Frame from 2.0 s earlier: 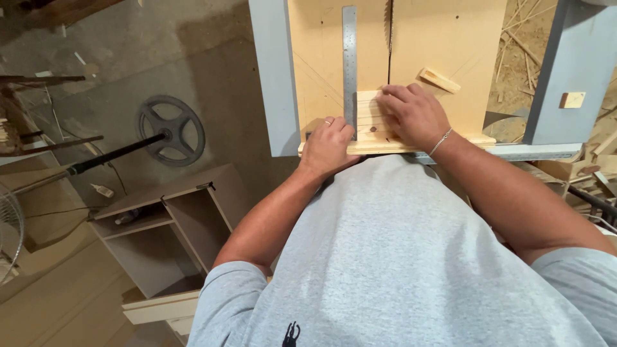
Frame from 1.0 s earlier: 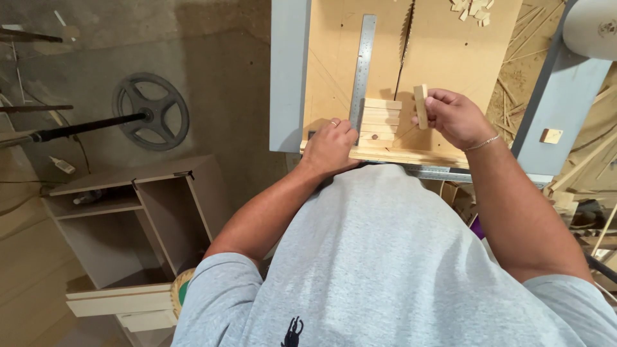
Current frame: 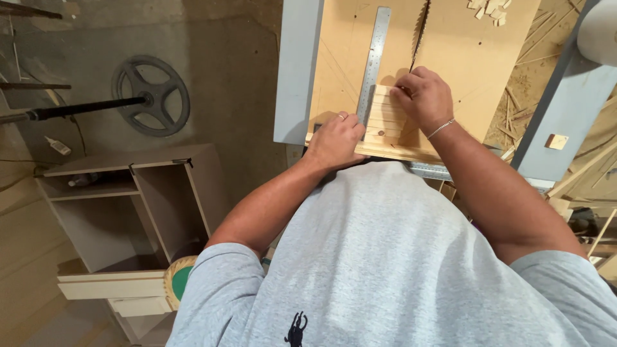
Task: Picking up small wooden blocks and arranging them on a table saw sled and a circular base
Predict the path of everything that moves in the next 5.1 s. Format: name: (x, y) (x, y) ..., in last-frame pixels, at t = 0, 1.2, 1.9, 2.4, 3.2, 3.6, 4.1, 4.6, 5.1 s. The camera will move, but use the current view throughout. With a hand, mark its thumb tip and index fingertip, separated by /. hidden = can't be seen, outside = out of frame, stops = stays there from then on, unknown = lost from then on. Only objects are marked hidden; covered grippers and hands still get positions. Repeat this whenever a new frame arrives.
small wooden block: hidden hidden hidden hidden outside outside (527, 128) (447, 113) (433, 85)
small wooden block: hidden hidden hidden hidden hidden outside outside (393, 76) (393, 89)
left hand: (367, 153)/(355, 137) (365, 155)/(357, 138) (373, 150)/(355, 140) (387, 155)/(374, 130) outside outside outside (391, 75)/(388, 73) (385, 70)/(395, 79)
right hand: (394, 90)/(400, 87) (397, 125)/(396, 98) outside outside outside outside/(613, 132) (539, 120)/(550, 119) (453, 121)/(464, 111) (446, 96)/(440, 88)

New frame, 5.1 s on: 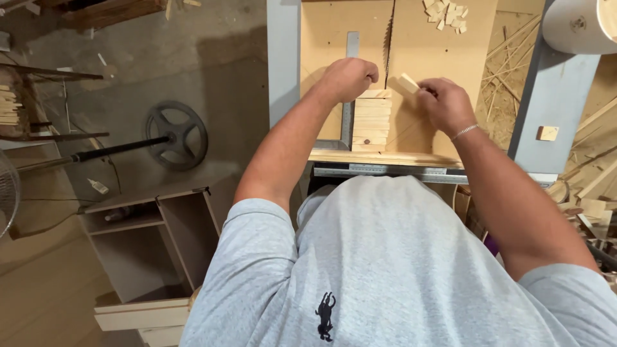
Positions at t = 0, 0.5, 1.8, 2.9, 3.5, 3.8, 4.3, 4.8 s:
small wooden block: (410, 84) (378, 84) (379, 86) (380, 85) (379, 85) (378, 86) stops
left hand: (361, 75)/(373, 83) (355, 71)/(364, 72) (349, 76)/(358, 85) stops
right hand: (422, 92)/(418, 86) (395, 74)/(391, 75) (404, 99)/(396, 92) (400, 127)/(389, 126) (401, 136)/(393, 134) (403, 132)/(395, 130) (397, 117)/(393, 115) (431, 82)/(429, 72)

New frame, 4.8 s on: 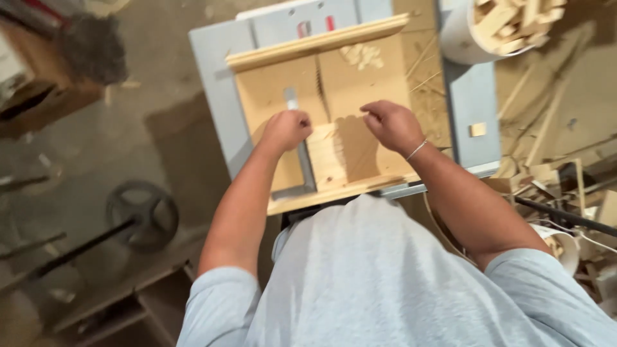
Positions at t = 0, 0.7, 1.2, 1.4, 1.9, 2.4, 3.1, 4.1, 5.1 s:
small wooden block: hidden hidden (441, 43) (357, 101) (323, 120) (326, 118) (322, 113) stops
left hand: (309, 128)/(308, 128) (308, 129)/(310, 132) (305, 128)/(307, 128) (304, 118)/(306, 125) (305, 117)/(307, 116) (303, 126)/(305, 118) (302, 119)/(306, 107) (304, 116)/(309, 115) (320, 204)/(296, 190)
right hand: (368, 115)/(364, 108) (506, 11)/(500, 9) (452, 45)/(457, 45) (368, 97)/(368, 99) (334, 117)/(335, 113) (339, 118)/(337, 113) (337, 118)/(336, 113) (328, 116)/(329, 113) (321, 141)/(310, 125)

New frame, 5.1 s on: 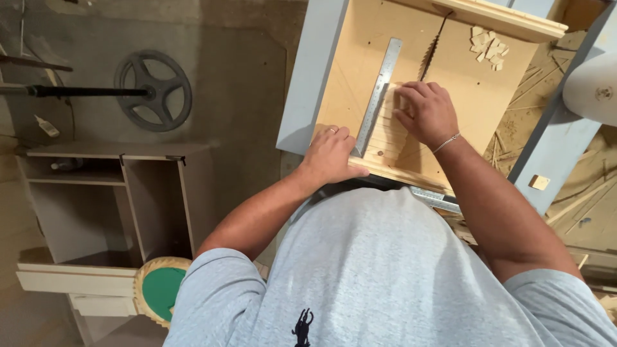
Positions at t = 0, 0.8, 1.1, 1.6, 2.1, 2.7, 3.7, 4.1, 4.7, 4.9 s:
left hand: (364, 173)/(348, 148) (347, 164)/(347, 149) (349, 164)/(348, 149) (348, 170)/(348, 149) (394, 98)/(399, 92) (392, 98)/(397, 94) (405, 127)/(402, 92) (405, 128)/(402, 96) (397, 126)/(400, 99) (396, 123)/(398, 96)
right hand: (397, 114)/(397, 92) (390, 119)/(394, 94) (393, 120)/(395, 94) (395, 123)/(397, 97) (396, 123)/(399, 99) (399, 183)/(407, 175) (395, 186)/(405, 180) (398, 188)/(394, 173) (328, 191)/(330, 188) (326, 175)/(329, 172)

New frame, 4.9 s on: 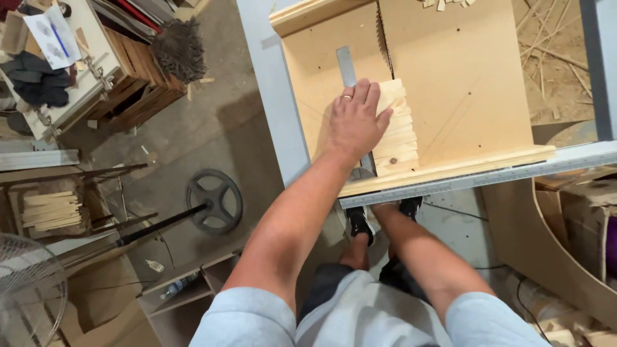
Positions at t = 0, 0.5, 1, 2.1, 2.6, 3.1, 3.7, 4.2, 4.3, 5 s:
wooden crosscut sled: (405, 87) (405, 87) (405, 87) (405, 87) (399, 70) (393, 47) (387, 19) (384, 16) (382, 14) outside
metal try square: (347, 69) (347, 69) (347, 69) (347, 69) (347, 69) (340, 39) (332, 10) (330, 5) (329, 3) outside
row of wooden blocks: (396, 145) (396, 145) (396, 145) (396, 145) (396, 145) (386, 117) (380, 93) (379, 88) (379, 88) (369, 49)
small wooden block: (397, 110) (397, 110) (397, 110) (397, 110) (397, 110) (388, 86) (383, 62) (380, 58) (381, 56) (373, 18)
small wooden block: (391, 93) (391, 93) (391, 93) (391, 93) (391, 93) (379, 69) (373, 44) (373, 39) (372, 38) outside
small wooden block: (393, 101) (393, 101) (393, 101) (393, 101) (393, 101) (380, 77) (373, 53) (373, 49) (372, 47) (366, 8)
small wooden block: (390, 84) (390, 84) (390, 84) (390, 84) (390, 84) (379, 58) (372, 32) (372, 27) (371, 25) outside
left hand: (390, 114)/(374, 87) (392, 113)/(374, 86) (391, 113)/(374, 86) (391, 113)/(377, 92) (390, 110)/(376, 93) (383, 84)/(369, 65) (376, 56)/(360, 36) (373, 46)/(360, 29) (371, 45)/(359, 28) (366, 3)/outside
right hand: (357, 206)/(361, 201) (365, 201)/(370, 198) (339, 199)/(346, 195) (454, 176)/(465, 163) (453, 169)/(463, 157) (447, 138)/(457, 125) (437, 105)/(448, 90) (443, 105)/(444, 90) (452, 97)/(442, 87) (440, 53)/(437, 45)

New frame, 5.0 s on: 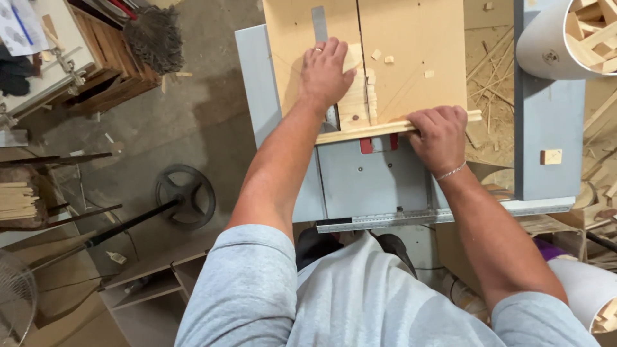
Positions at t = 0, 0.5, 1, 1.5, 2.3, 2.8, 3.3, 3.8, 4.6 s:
wooden crosscut sled: (368, 53) (366, 54) (369, 111) (379, 141) stops
metal try square: (319, 26) (319, 21) (325, 97) (337, 162) stops
row of wooden blocks: (354, 102) (352, 96) (359, 165) (364, 192) (364, 192) (364, 192) (364, 192) (366, 190) (357, 169)
small wooden block: (359, 73) (358, 66) (363, 139) (361, 167) stops
small wooden block: (354, 56) (353, 49) (359, 123) (359, 152) stops
small wooden block: (354, 65) (353, 57) (360, 130) (360, 159) stops
small wooden block: (354, 47) (353, 40) (359, 116) (358, 144) stops
left hand: (355, 72)/(346, 51) (354, 65)/(343, 44) (357, 143)/(348, 128) (313, 184)/(302, 166) (268, 251)/(265, 244) (293, 220)/(290, 218) (357, 236)/(352, 227) (393, 239)/(375, 227) (393, 206)/(391, 199)
right hand: (410, 127)/(408, 122) (406, 125)/(408, 119) (415, 198)/(412, 189) (360, 264)/(359, 262) (325, 228)/(329, 211) (393, 246)/(401, 248) (385, 216)/(384, 192) (400, 203)/(401, 196) (505, 215)/(520, 214)

